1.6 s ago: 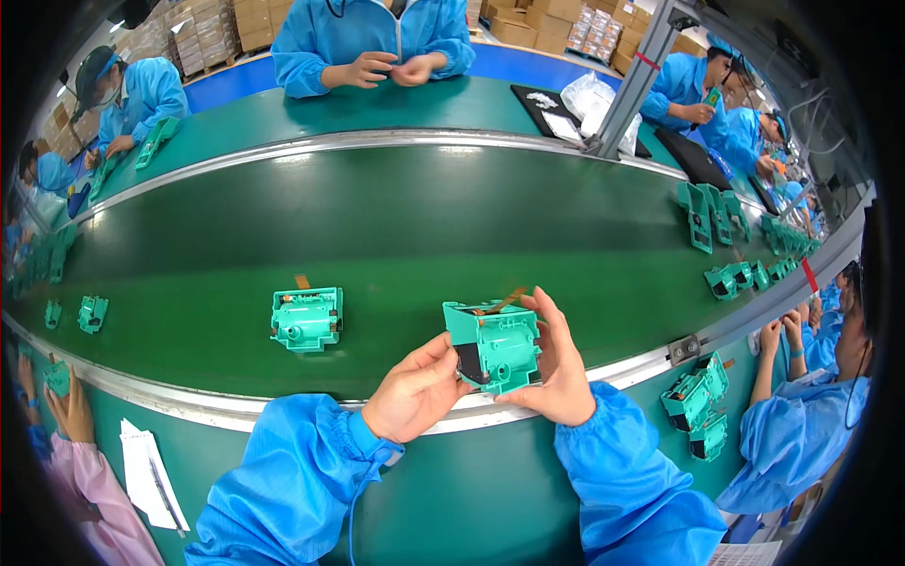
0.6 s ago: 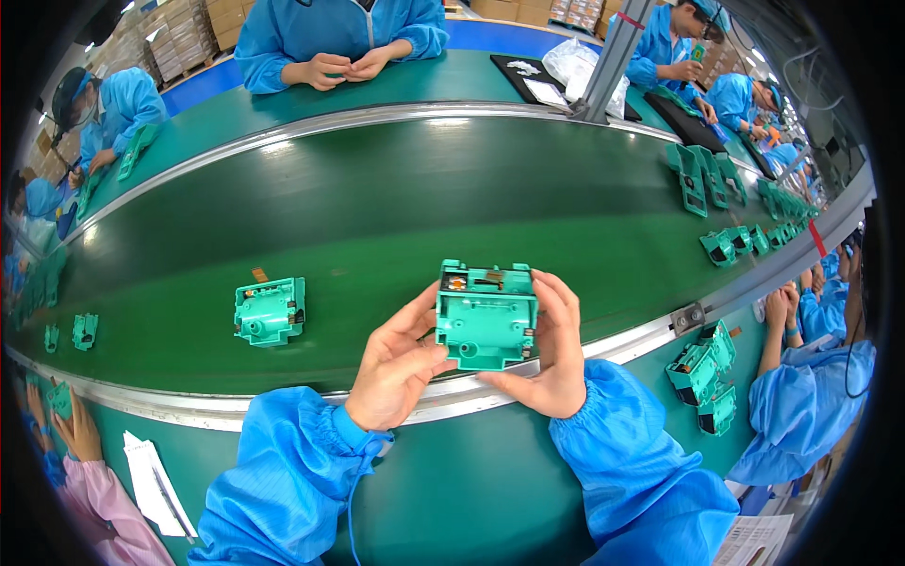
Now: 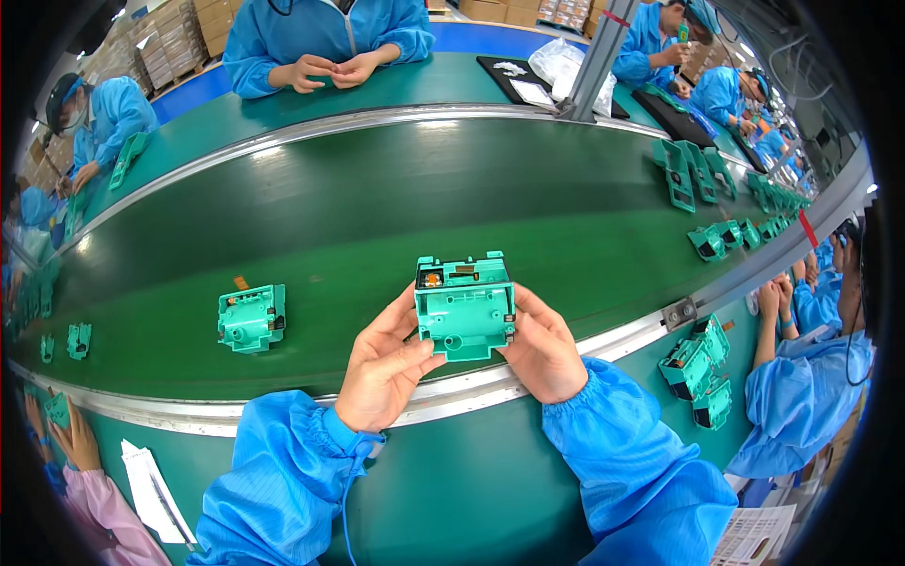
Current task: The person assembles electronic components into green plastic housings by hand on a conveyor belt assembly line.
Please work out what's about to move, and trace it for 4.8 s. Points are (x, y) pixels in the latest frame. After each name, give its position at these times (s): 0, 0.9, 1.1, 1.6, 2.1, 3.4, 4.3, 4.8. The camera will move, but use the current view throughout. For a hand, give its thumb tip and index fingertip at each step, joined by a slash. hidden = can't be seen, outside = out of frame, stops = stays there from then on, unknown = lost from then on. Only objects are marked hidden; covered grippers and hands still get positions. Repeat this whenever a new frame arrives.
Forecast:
green plastic housing with orange ribbon cable: (464, 307) (492, 319) (495, 319) (492, 322) (473, 316) (438, 316) (420, 297) (420, 297)
left hand: (428, 346)/(421, 282) (457, 367)/(443, 292) (458, 368)/(443, 293) (455, 365)/(441, 289) (447, 348)/(433, 283) (455, 349)/(412, 279) (473, 365)/(480, 344) (474, 365)/(475, 324)
right hand: (520, 317)/(492, 281) (537, 313)/(497, 302) (546, 311)/(493, 294) (533, 307)/(509, 293) (518, 322)/(493, 290) (476, 351)/(475, 314) (481, 352)/(478, 306) (484, 347)/(478, 305)

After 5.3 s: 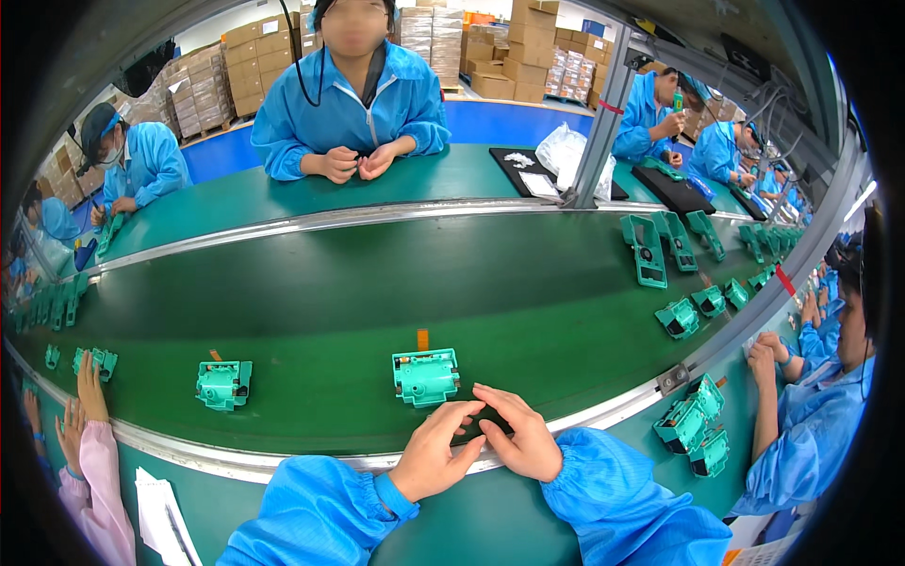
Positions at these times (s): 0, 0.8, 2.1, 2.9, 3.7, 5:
green plastic housing with orange ribbon cable: (677, 318) (677, 318) (677, 318) (677, 318) (677, 318) (636, 330)
left hand: (479, 443)/(481, 403) (482, 440)/(490, 417) (488, 441)/(496, 416) (499, 437)/(502, 418) (507, 438)/(510, 420) (519, 438)/(523, 420)
right hand: (487, 424)/(479, 390) (487, 423)/(479, 407) (497, 423)/(495, 395) (588, 346)/(607, 306) (642, 342)/(655, 316) (607, 351)/(643, 303)

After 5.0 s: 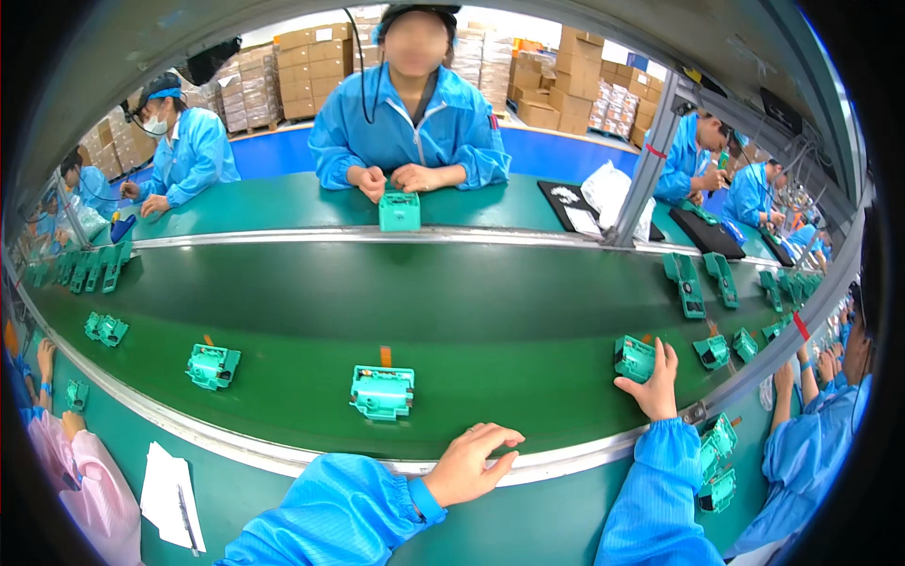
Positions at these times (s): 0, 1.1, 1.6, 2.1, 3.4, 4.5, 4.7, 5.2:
green plastic housing with orange ribbon cable: (635, 358) (537, 405) (536, 403) (537, 398) (531, 397) (535, 400) (538, 401) (546, 405)
left hand: (513, 457)/(519, 441) (491, 433)/(489, 385) (486, 434)/(482, 382) (488, 430)/(482, 378) (487, 431)/(476, 378) (495, 438)/(483, 379) (499, 446)/(486, 380) (499, 450)/(495, 397)
right hand: (618, 383)/(661, 338) (526, 449)/(546, 390) (559, 409)/(535, 390) (557, 414)/(534, 387) (543, 420)/(534, 390) (551, 418)/(534, 395) (554, 417)/(539, 400) (559, 412)/(540, 407)

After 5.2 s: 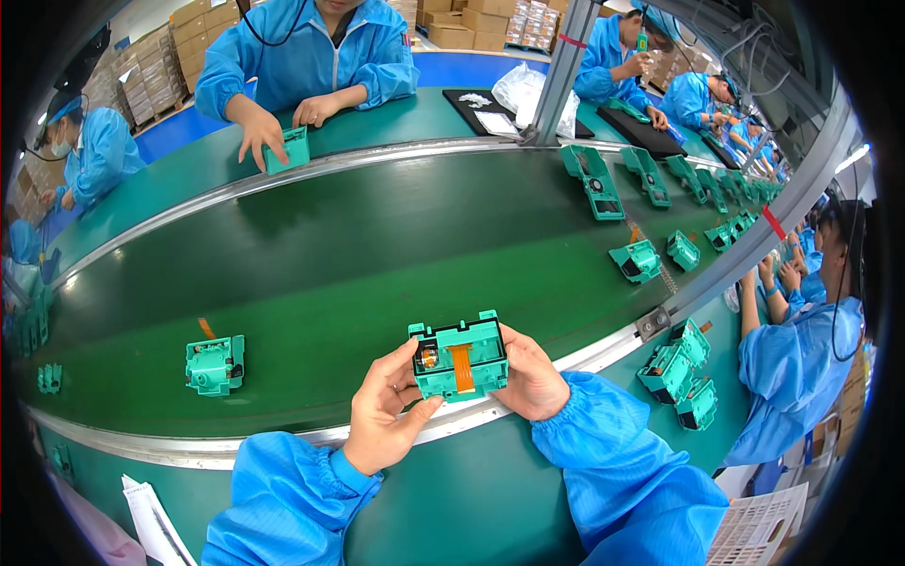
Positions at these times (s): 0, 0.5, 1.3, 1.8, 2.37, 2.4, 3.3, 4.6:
green plastic housing with orange ribbon cable: (460, 359) (458, 353) (461, 355) (463, 355) (465, 357) (465, 357) (465, 359) (479, 370)
left hand: (440, 404)/(416, 340) (433, 396)/(417, 340) (444, 396)/(420, 334) (442, 401)/(420, 334) (444, 402)/(422, 336) (444, 403)/(422, 336) (446, 403)/(425, 337) (453, 415)/(440, 350)

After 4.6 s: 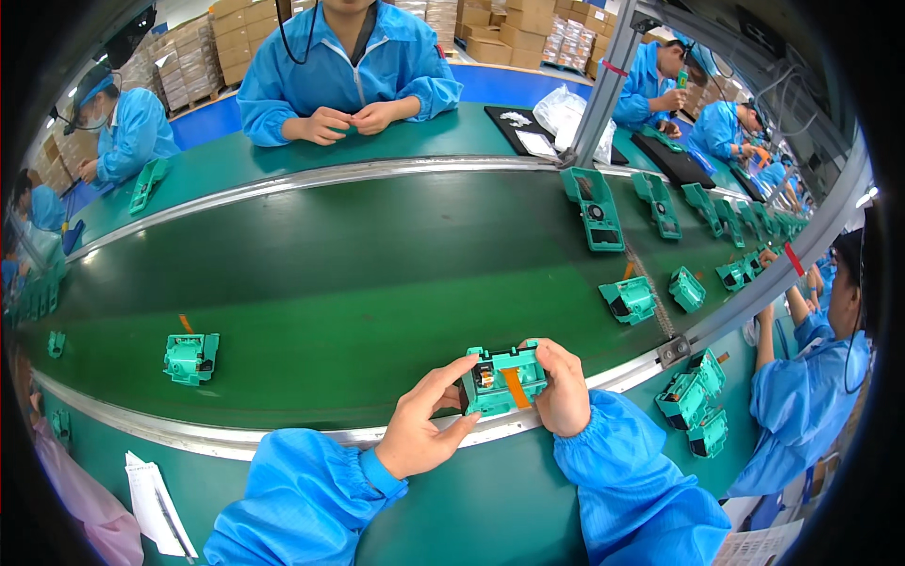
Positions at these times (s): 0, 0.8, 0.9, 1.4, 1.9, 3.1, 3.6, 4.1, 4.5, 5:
green plastic housing with orange ribbon cable: (505, 379) (503, 374) (500, 374) (507, 380) (507, 378) (463, 347) (459, 352) (438, 335) stops
green plastic housing with orange ribbon cable: (628, 299) (628, 299) (628, 299) (628, 299) (628, 299) (628, 299) (628, 299) (628, 299) (628, 299) (604, 306)
left hand: (476, 420)/(470, 357) (470, 412)/(450, 352) (467, 413)/(448, 356) (479, 417)/(468, 356) (477, 419)/(467, 357) (437, 374)/(432, 348) (445, 392)/(435, 367) (493, 417)/(494, 383) stops
right hand: (541, 348)/(520, 350) (545, 343)/(516, 349) (538, 349)/(514, 351) (545, 346)/(522, 353) (544, 344)/(518, 347) (494, 391)/(503, 346) (494, 400)/(499, 353) (506, 396)/(495, 363) (584, 332)/(603, 297) (561, 341)/(605, 282)

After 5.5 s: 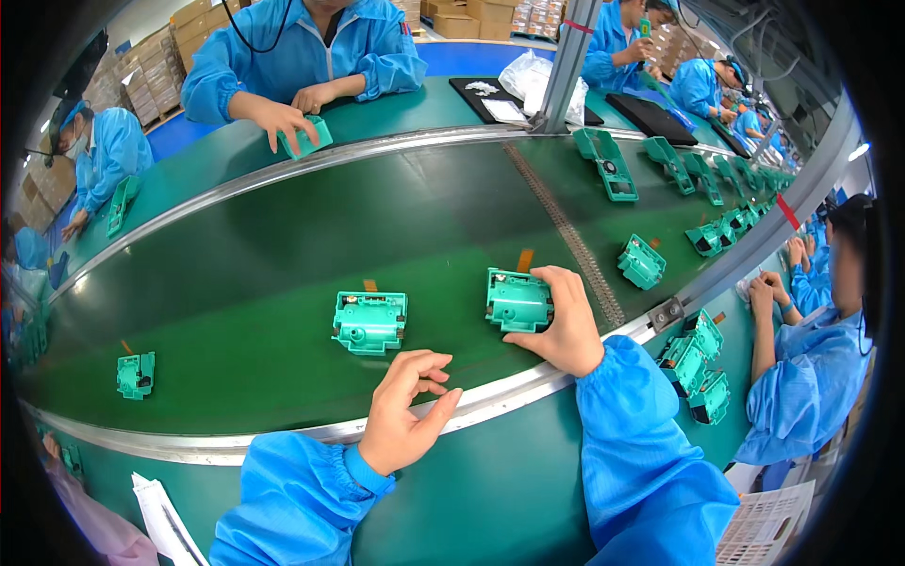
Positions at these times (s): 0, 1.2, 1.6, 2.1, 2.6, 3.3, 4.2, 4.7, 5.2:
green plastic housing with orange ribbon cable: (519, 300) (507, 318) (525, 317) (559, 311) (580, 310) (581, 301) (534, 295) (518, 295) (517, 282)
left hand: (453, 398)/(447, 357) (463, 370)/(432, 306) (478, 375)/(447, 304) (494, 384)/(471, 315) (509, 388)/(487, 316) (508, 362)/(489, 301) (480, 337)/(445, 296) (489, 356)/(509, 341) (476, 337)/(498, 331)
right hand: (516, 339)/(535, 272) (535, 340)/(511, 292) (549, 330)/(512, 303) (562, 321)/(532, 310) (578, 319)/(547, 305) (583, 300)/(553, 296) (533, 368)/(527, 316) (611, 262)/(633, 232) (616, 284)/(649, 226)

